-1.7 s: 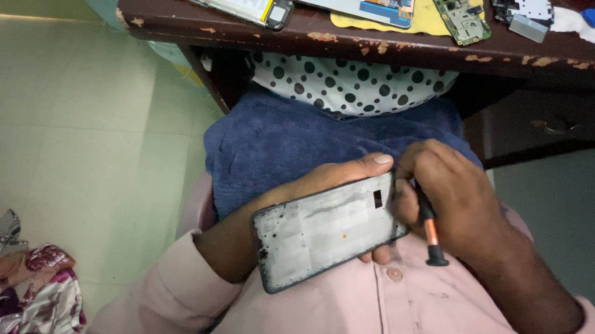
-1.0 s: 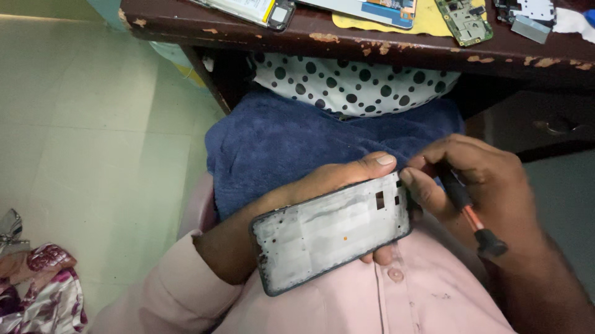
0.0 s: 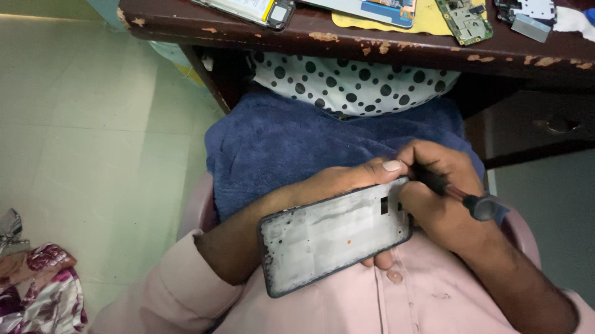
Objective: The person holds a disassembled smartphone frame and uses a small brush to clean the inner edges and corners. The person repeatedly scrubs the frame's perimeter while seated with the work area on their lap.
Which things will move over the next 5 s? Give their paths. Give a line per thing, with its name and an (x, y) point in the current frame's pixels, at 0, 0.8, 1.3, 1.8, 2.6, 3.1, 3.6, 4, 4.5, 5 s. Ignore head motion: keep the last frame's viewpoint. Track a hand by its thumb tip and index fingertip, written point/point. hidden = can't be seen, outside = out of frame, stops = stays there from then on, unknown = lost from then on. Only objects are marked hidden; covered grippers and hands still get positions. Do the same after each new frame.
black and orange precision screwdriver: (443, 186) (450, 179) (454, 179) (453, 196) (451, 198) (443, 199) (449, 201) (450, 196) (453, 193) (462, 191)
left hand: (392, 162)/(403, 214) (393, 164)/(397, 233) (389, 159)/(400, 227) (385, 156)/(403, 226) (384, 157)/(401, 225) (382, 156)/(395, 222) (383, 155)/(398, 225) (383, 155)/(400, 223) (386, 155)/(403, 221) (406, 170)/(401, 204)
right hand: (410, 188)/(400, 182) (412, 183)/(409, 183) (413, 181)/(407, 178) (410, 167)/(416, 170) (412, 167)/(407, 168) (407, 165)/(415, 170) (417, 165)/(422, 173) (402, 165)/(406, 170) (412, 170)/(406, 168) (422, 189)/(415, 180)

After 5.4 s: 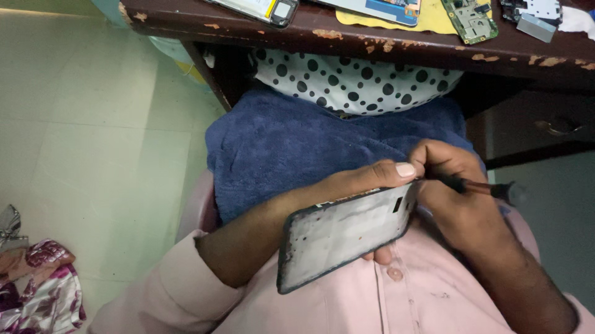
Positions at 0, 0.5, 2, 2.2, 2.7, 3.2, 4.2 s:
silver smartphone frame with black rim: (346, 236) (344, 239) (337, 220) (335, 220) (329, 219) stops
black and orange precision screwdriver: (459, 184) (467, 196) (481, 199) (465, 202) (452, 212) (448, 211) (451, 204)
left hand: (404, 166)/(404, 215) (404, 166)/(401, 212) (390, 155)/(401, 219) (382, 154)/(396, 218) (377, 149)/(405, 205) (371, 147)/(402, 191) (371, 145)/(405, 190)
right hand: (421, 189)/(415, 186) (427, 182)/(422, 175) (442, 161)/(430, 159) (436, 173)/(454, 161) (411, 181)/(434, 179) (409, 185)/(427, 176) (409, 179)/(425, 173)

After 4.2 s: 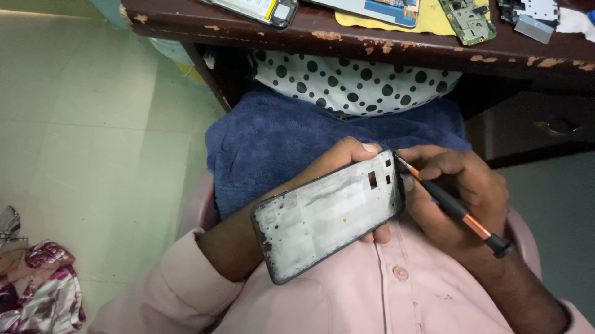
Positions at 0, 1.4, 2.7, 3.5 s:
black and orange precision screwdriver: (450, 204) (459, 206) (468, 197) (463, 200)
left hand: (371, 146)/(405, 190) (375, 149)/(393, 205) (377, 162)/(397, 221) (375, 162)/(393, 220)
right hand: (408, 179)/(425, 174) (413, 179)/(439, 177) (417, 187)/(434, 181) (409, 194)/(422, 186)

